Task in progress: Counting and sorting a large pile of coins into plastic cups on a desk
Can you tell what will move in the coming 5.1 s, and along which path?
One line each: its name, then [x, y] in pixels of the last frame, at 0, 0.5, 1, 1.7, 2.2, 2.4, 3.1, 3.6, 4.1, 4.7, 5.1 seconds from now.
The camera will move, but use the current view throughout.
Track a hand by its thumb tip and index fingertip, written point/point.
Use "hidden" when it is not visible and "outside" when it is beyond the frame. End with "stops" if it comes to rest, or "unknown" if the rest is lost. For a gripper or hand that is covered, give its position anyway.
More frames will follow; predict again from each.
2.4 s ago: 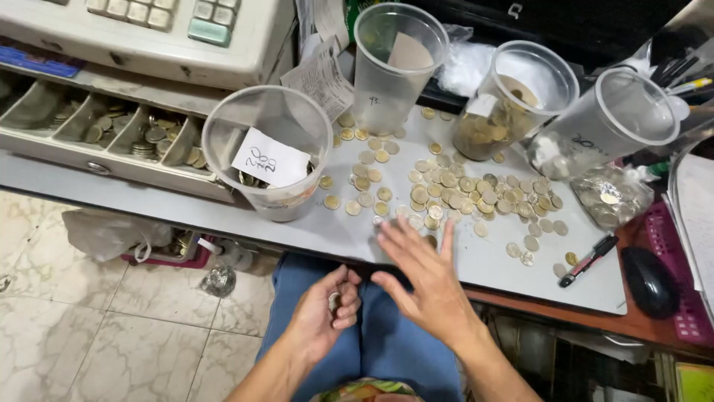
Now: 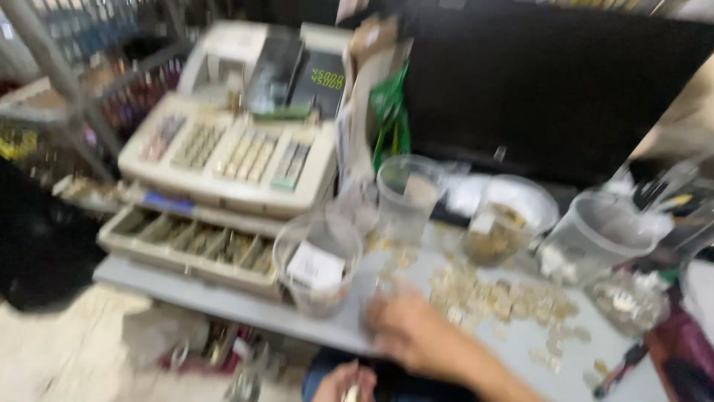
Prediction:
right hand: [368, 343]/[363, 329] [354, 289]/[348, 281] [363, 296]/[352, 270] [364, 280]/[356, 263] [392, 285]/[360, 256] [384, 278]/[360, 260] outside [405, 301]/[399, 275] [425, 355]/[418, 308] [488, 377]/[474, 357] outside/[442, 391]

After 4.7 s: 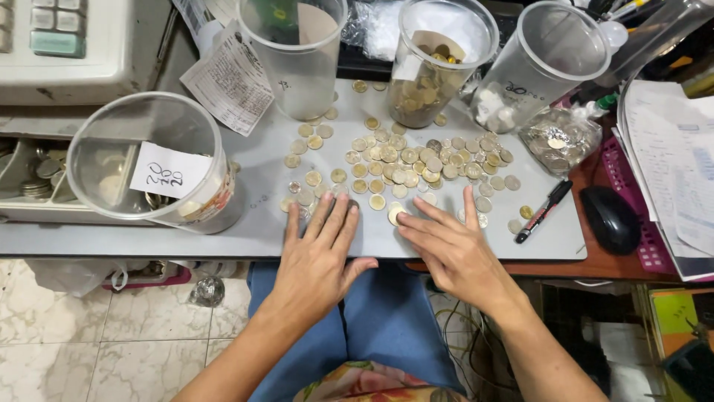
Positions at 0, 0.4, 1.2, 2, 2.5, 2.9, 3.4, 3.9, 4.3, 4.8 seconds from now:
handful of coins: hidden hidden [356, 296] [364, 299] [374, 304] [365, 304] [375, 305] [373, 301] [366, 304] [365, 300]
left hand: [378, 262]/[357, 208] [357, 272]/[372, 283] [365, 267]/[381, 270] [376, 266]/[391, 279] [385, 269]/[395, 285] [378, 267]/[391, 287] [389, 267]/[401, 287] [387, 267]/[403, 286] [381, 267]/[393, 288] [378, 267]/[391, 285]
right hand: [411, 247]/[396, 230] [377, 292]/[361, 273] [369, 297]/[359, 258] [406, 248]/[413, 214] [414, 292]/[414, 260] [412, 227]/[422, 183] [462, 182]/[457, 170] [431, 210]/[418, 185] [440, 221]/[441, 188] [442, 225]/[445, 199]

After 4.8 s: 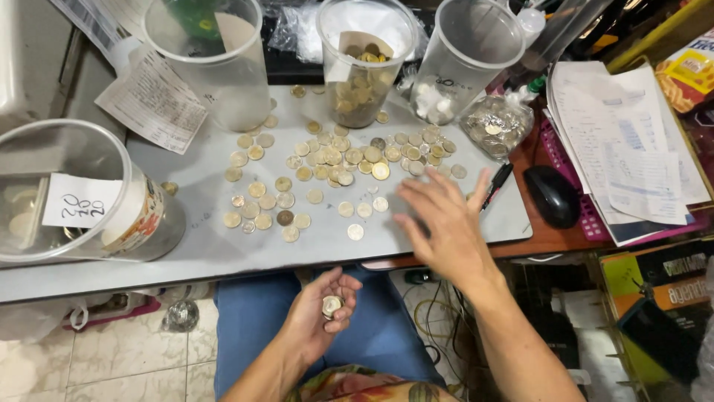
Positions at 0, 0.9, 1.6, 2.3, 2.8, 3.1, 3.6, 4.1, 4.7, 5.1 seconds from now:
handful of coins: [331, 306] [335, 302] [334, 302] [333, 305] [335, 305] [338, 306] [348, 305] [345, 305] stops
left hand: [341, 271]/[356, 287] [343, 271]/[359, 287] [342, 271]/[356, 288] [342, 274]/[358, 290] [343, 274]/[359, 290] [346, 273]/[361, 290] [354, 275]/[375, 289] [350, 275]/[372, 284] [343, 272]/[360, 285] [344, 272]/[364, 283]
right hand: [393, 222]/[393, 196] [383, 243]/[383, 201] [429, 210]/[440, 169] [411, 210]/[417, 175] [420, 207]/[428, 189] [420, 194]/[428, 174] [393, 272]/[384, 244] [382, 284]/[377, 257] [397, 203]/[405, 161] [374, 254]/[363, 213]

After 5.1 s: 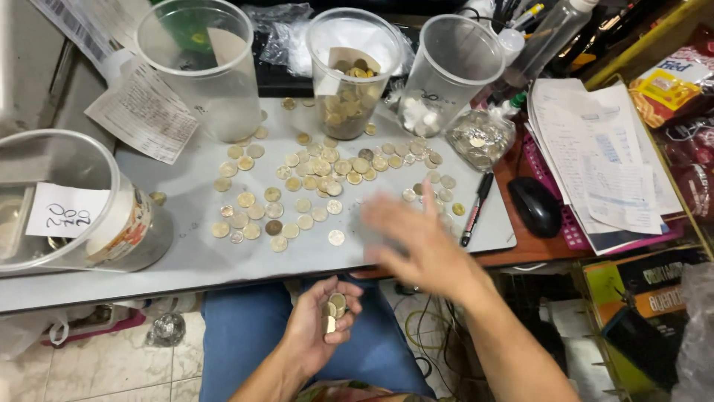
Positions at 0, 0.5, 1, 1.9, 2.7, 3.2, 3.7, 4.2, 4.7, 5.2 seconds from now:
handful of coins: [334, 312] [336, 311] [333, 310] [331, 310] [325, 311] [324, 311] [324, 307] [325, 306] [326, 307] [319, 308]
left hand: [337, 280]/[356, 292] [340, 279]/[358, 290] [341, 279]/[358, 287] [336, 279]/[354, 290] [329, 280]/[349, 286] [324, 278]/[347, 284] [326, 278]/[344, 281] [327, 278]/[348, 279] [326, 280]/[348, 280] [322, 280]/[343, 281]
right hand: [365, 261]/[355, 221] [362, 294]/[346, 257] [366, 284]/[361, 238] [340, 220]/[345, 161] [346, 285]/[332, 234] [342, 269]/[335, 216] [342, 290]/[331, 257] [336, 293]/[320, 267] [340, 287]/[325, 264] [337, 201]/[336, 166]

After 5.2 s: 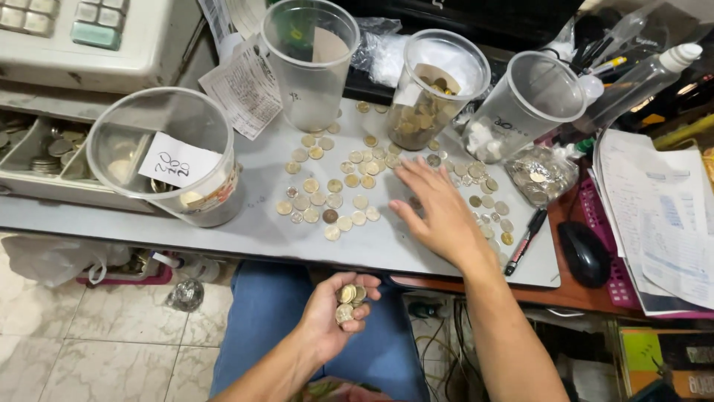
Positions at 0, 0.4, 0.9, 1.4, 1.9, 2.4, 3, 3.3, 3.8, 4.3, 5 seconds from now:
handful of coins: [349, 303] [352, 303] [348, 303] [338, 307] [317, 302] [294, 296] [278, 296] [271, 297] [268, 294] [262, 299] [259, 299]
left hand: [357, 277]/[376, 283] [358, 275]/[376, 282] [354, 279]/[379, 282] [345, 279]/[366, 286] [322, 276]/[343, 279] [297, 270]/[318, 272] [278, 268]/[298, 273] [274, 266]/[282, 277] [269, 267]/[288, 270] [262, 268]/[275, 273] [258, 265]/[267, 272]
right hand: [393, 205]/[396, 172] [379, 283]/[363, 260] [390, 242]/[386, 214] [309, 227]/[297, 184] [341, 184]/[347, 150] [308, 204]/[316, 189] [302, 226]/[288, 213] [358, 133]/[355, 126] [296, 232]/[274, 227] [287, 198]/[246, 156] [247, 285]/[187, 286]

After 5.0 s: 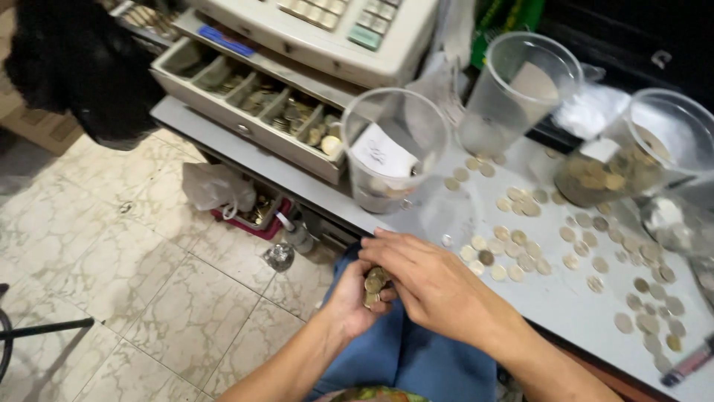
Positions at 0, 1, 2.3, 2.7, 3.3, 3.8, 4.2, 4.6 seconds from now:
clear plastic cup with white "20" paper label: [392, 151] [392, 151] [392, 151] [392, 151] [392, 151] [381, 135] [408, 132] [418, 134]
cash register drawer: [254, 106] [246, 105] [224, 121] [237, 121] [329, 164] stops
handful of coins: [375, 287] [236, 253] hidden hidden hidden hidden hidden hidden
left hand: [383, 257]/[389, 266] [229, 213]/[240, 230] [289, 120]/[306, 130] [292, 134]/[296, 127] [375, 209]/[376, 197] [394, 168]/[377, 141] [442, 154]/[390, 109] [400, 153]/[338, 94]
right hand: [402, 273]/[358, 254] [328, 182]/[331, 155] [296, 227]/[293, 221] [296, 231]/[291, 223] [478, 297]/[483, 276] [488, 305]/[499, 265] [540, 332]/[550, 304] [533, 136]/[559, 83]

